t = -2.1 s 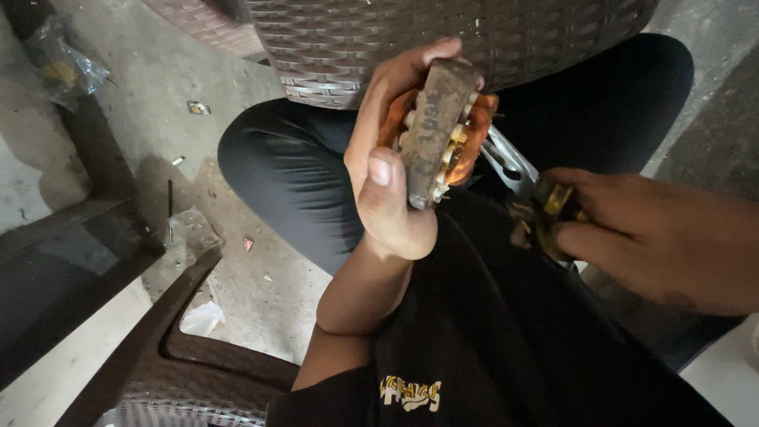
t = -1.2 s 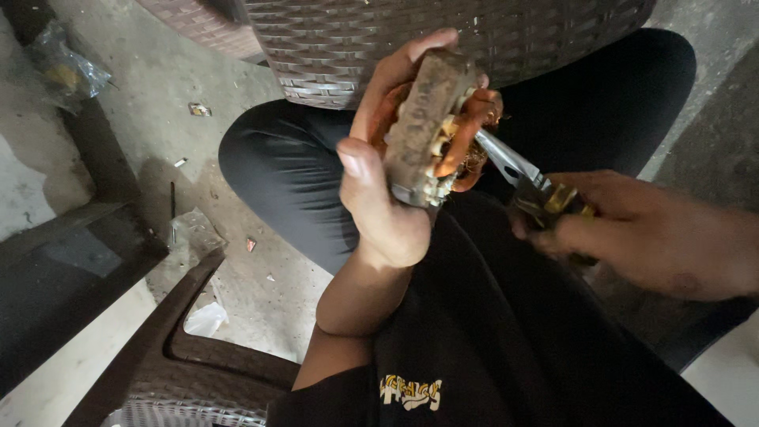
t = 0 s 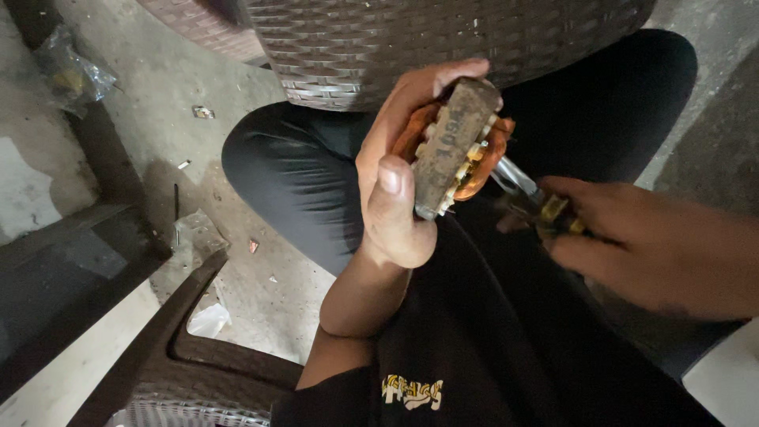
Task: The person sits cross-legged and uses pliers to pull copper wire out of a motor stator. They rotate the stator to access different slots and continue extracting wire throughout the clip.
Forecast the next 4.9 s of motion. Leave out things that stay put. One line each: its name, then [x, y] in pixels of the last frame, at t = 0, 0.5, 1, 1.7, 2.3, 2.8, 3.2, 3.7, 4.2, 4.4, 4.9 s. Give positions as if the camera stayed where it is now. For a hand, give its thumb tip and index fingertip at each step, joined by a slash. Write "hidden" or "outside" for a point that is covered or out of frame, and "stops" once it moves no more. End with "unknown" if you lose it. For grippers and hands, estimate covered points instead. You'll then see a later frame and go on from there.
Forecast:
motor stator with copper windings: [455, 147] [452, 143] [440, 128] [431, 113] [419, 111] [418, 117] [431, 143] [430, 159] [409, 155] stops
needle-nose pliers with yellow-black handles: [540, 204] [516, 212] [500, 185] [501, 158] [493, 160] [513, 206] [500, 218] [479, 217] [469, 214] stops
left hand: [374, 174]/[467, 80] [419, 167]/[482, 89] [399, 149]/[440, 78] [393, 133]/[436, 63] [363, 114]/[429, 55] [331, 120]/[419, 62] [390, 181]/[442, 81] [397, 213]/[422, 101] [357, 199]/[393, 103] [354, 193]/[394, 99] [346, 195]/[394, 105]
right hand: [555, 249]/[538, 230] [512, 255]/[508, 261] [476, 232]/[492, 231] [484, 199]/[513, 179] [494, 200]/[495, 189] [524, 246]/[495, 201] [511, 251]/[493, 234] [465, 262]/[461, 257] [447, 257]/[462, 246] [444, 250]/[446, 231] [457, 256]/[447, 238]

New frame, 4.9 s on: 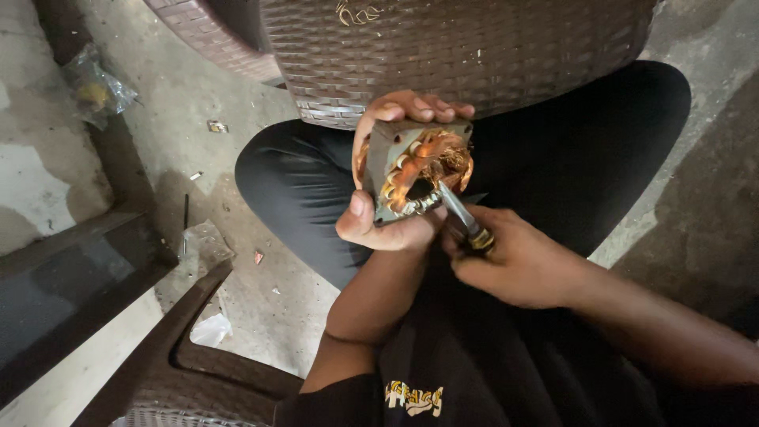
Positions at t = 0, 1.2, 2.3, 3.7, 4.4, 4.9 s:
motor stator with copper windings: [416, 168] [432, 172] [405, 100] [378, 55] [405, 105] [410, 128]
needle-nose pliers with yellow-black handles: [472, 230] [483, 219] [495, 129] [460, 192] [461, 203] [464, 206]
left hand: [356, 205]/[403, 124] [396, 218]/[430, 139] [314, 156]/[376, 61] [296, 63]/[354, 20] [376, 118]/[390, 90] [390, 142]/[399, 112]
right hand: [459, 267]/[449, 249] [498, 254]/[440, 246] [425, 186]/[458, 87] [471, 230]/[429, 181] [472, 241]/[435, 211] [461, 245]/[446, 239]

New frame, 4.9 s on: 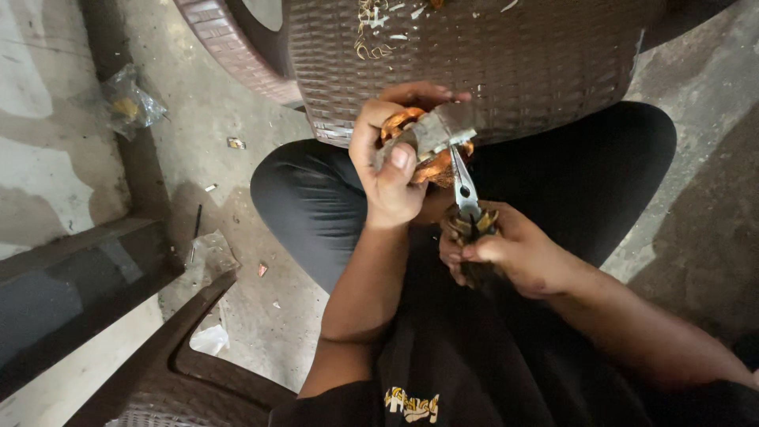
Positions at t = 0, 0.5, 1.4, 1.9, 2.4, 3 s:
motor stator with copper windings: [427, 139] [441, 152] [425, 130] [449, 139] [475, 154] [479, 161]
needle-nose pliers with yellow-black handles: [472, 216] [488, 227] [513, 227] [570, 175] [553, 199] [541, 205]
left hand: [409, 149]/[418, 125] [413, 149]/[431, 135] [398, 130]/[418, 113] [433, 150]/[447, 114] [460, 159]/[476, 134] [467, 156]/[481, 144]
right hand: [468, 252]/[454, 246] [499, 250]/[478, 248] [514, 258]/[497, 204] [594, 175]/[588, 139] [543, 221]/[568, 166] [525, 223]/[552, 189]

